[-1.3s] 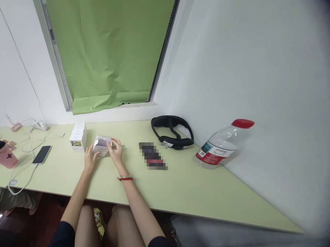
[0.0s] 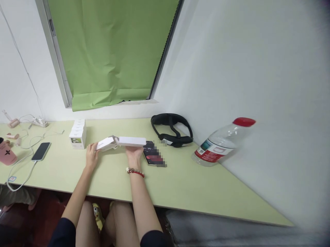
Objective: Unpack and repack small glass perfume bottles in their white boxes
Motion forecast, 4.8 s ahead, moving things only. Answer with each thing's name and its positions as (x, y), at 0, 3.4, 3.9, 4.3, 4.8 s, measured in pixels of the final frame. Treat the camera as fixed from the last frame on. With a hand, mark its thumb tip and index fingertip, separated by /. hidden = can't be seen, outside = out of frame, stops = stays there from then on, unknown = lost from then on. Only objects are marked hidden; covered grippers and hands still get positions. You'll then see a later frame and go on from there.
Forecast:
white perfume box with green picture: (105, 144) (96, 140) stops
white cardboard insert: (131, 141) (127, 134) stops
left hand: (99, 149)/(98, 143) (97, 153)/(98, 148) (93, 150)/(94, 147) stops
right hand: (142, 138)/(133, 138) (125, 144)/(125, 141) (125, 142)/(124, 141) (123, 141)/(121, 141) (129, 143)/(127, 140)

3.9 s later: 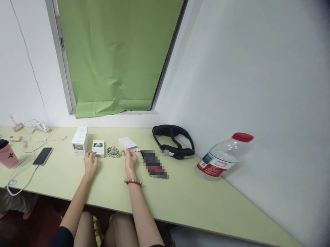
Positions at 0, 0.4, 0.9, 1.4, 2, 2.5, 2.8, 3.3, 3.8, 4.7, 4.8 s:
white perfume box with green picture: (79, 148) (79, 148) (79, 148) (79, 148) (79, 148) (79, 147) (80, 146) (80, 147) (90, 149) (87, 149) (85, 149)
left hand: (95, 157)/(96, 154) (93, 157)/(95, 155) (93, 157)/(95, 155) (93, 157)/(95, 155) (87, 155)/(76, 149) (85, 152)/(72, 148) (86, 152)/(72, 149) (83, 151)/(71, 149) (87, 156)/(85, 153) (87, 155)/(82, 155) (85, 154)/(79, 155)
right hand: (127, 151)/(126, 150) (125, 150)/(123, 150) (131, 152)/(129, 149) (126, 152)/(125, 147) (129, 149)/(127, 149) (128, 150)/(125, 149) (127, 149)/(125, 148) (127, 149)/(124, 147) (127, 148)/(125, 147) (99, 154)/(97, 156) (99, 155)/(98, 159)

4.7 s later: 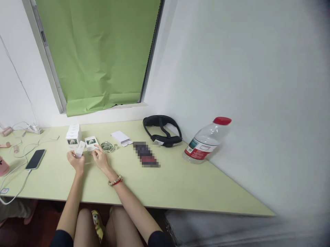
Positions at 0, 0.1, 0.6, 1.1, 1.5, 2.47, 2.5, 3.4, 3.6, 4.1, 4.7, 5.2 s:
white perfume box with green picture: (80, 149) (78, 148) (75, 148) (90, 153) (91, 153) (89, 154) (89, 154) (91, 154) (91, 153) (91, 154) (85, 155) (85, 154)
left hand: (80, 155)/(75, 156) (79, 154)/(73, 156) (79, 153)/(72, 155) (90, 160)/(86, 160) (91, 160)/(87, 160) (88, 159)/(87, 152) (88, 159)/(87, 153) (89, 161)/(89, 154) (89, 160)/(88, 153) (89, 160)/(88, 153) (90, 160)/(91, 149) (88, 158)/(92, 147)
right hand: (93, 152)/(91, 155) (93, 153)/(92, 157) (91, 159)/(88, 152) (94, 149)/(91, 145) (100, 146)/(95, 147) (95, 154)/(87, 149) (95, 154)/(87, 149) (93, 151)/(93, 153) (93, 150)/(92, 152) (92, 151)/(93, 152) (90, 157)/(91, 155) (91, 153)/(91, 153)

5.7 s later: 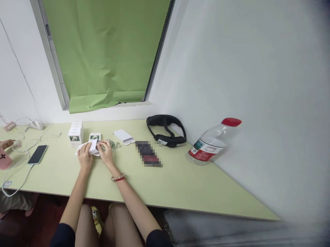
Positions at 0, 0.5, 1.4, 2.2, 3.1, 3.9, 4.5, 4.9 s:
small silver spray nozzle: hidden hidden hidden (92, 166) (92, 166) (92, 166) outside (110, 211)
small silver perfume cap: hidden hidden hidden (97, 148) (120, 145) (132, 150) stops
right hand: (97, 144)/(97, 146) (93, 147)/(94, 148) (97, 146)/(95, 146) (96, 147)/(96, 147) (119, 142)/(125, 141) (125, 224)/(121, 232) outside/(105, 246) unknown

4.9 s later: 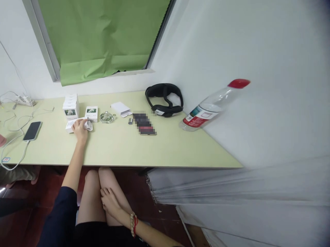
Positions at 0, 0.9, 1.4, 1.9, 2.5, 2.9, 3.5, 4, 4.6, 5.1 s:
white perfume box with green picture: (77, 125) (76, 115) (74, 111) (78, 113) (79, 113) (79, 113) (79, 113) (84, 113) (109, 119) (106, 122)
small silver spray nozzle: (106, 175) (111, 121) (113, 117) (112, 120) (112, 120) (112, 120) (112, 120) hidden hidden hidden
small silver perfume cap: (130, 121) (130, 121) (130, 121) (128, 120) (125, 119) (124, 118) (124, 112) (117, 114) hidden hidden
left hand: (82, 128)/(87, 120) (78, 125)/(77, 118) (78, 118)/(72, 118) (78, 119)/(72, 119) (78, 119)/(71, 119) (78, 120)/(71, 119) (78, 119)/(72, 119) (84, 122)/(78, 120) (98, 131)/(98, 123) (98, 132)/(97, 123)

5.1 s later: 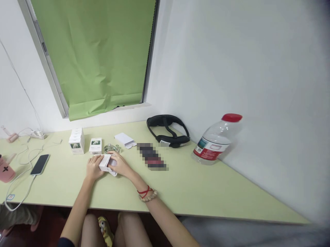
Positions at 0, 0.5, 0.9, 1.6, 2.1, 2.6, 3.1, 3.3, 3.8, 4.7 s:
white perfume box with green picture: (105, 163) (107, 163) (108, 162) (107, 160) (101, 160) (81, 162) stops
white cardboard insert: (111, 166) (112, 168) (112, 168) (112, 164) (109, 161) (107, 166) (106, 164) (104, 163) (97, 162) (99, 164)
small glass perfume bottle: hidden hidden hidden hidden hidden hidden (111, 164) (109, 162) (105, 158) (114, 155)
left hand: (106, 166)/(104, 156) (111, 174)/(106, 155) (110, 168)/(107, 155) (112, 169)/(104, 155) (106, 166)/(101, 153) (109, 168)/(111, 158) (108, 165)/(108, 157) (105, 163)/(104, 157) (100, 160)/(99, 156) (99, 161)/(100, 158)
right hand: (107, 164)/(105, 159) (108, 165)/(106, 162) (110, 165)/(107, 165) (109, 165)/(108, 163) (112, 164)/(110, 161) (109, 168)/(107, 168) (110, 167)/(109, 165) (111, 166)/(112, 163) (110, 157)/(109, 156) (112, 155)/(111, 151)

